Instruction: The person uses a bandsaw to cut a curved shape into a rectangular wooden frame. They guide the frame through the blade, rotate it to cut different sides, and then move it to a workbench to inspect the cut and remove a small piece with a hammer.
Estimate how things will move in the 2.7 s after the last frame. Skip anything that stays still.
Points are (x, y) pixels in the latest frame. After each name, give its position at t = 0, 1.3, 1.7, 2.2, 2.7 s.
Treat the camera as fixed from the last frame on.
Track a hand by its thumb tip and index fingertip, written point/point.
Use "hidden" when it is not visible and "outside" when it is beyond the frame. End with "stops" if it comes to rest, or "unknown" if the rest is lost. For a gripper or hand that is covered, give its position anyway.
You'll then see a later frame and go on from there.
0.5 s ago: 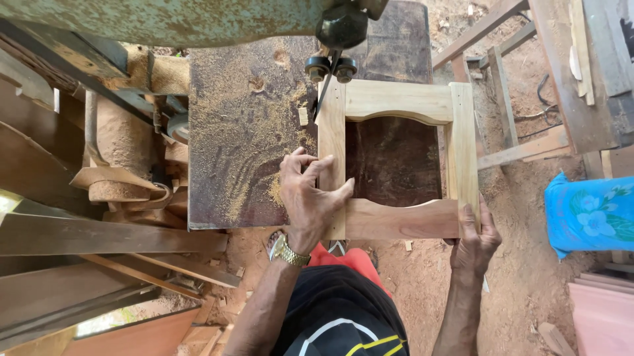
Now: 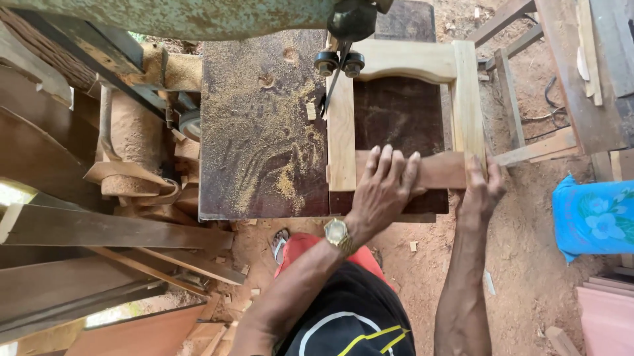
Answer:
rectangular wooden frame: (406, 116) (404, 71) (405, 68) stops
left hand: (421, 186)/(414, 150) (423, 141)/(410, 101) (423, 137)/(410, 98) stops
right hand: (472, 159)/(487, 147) (472, 130)/(480, 122) (471, 128)/(479, 121) stops

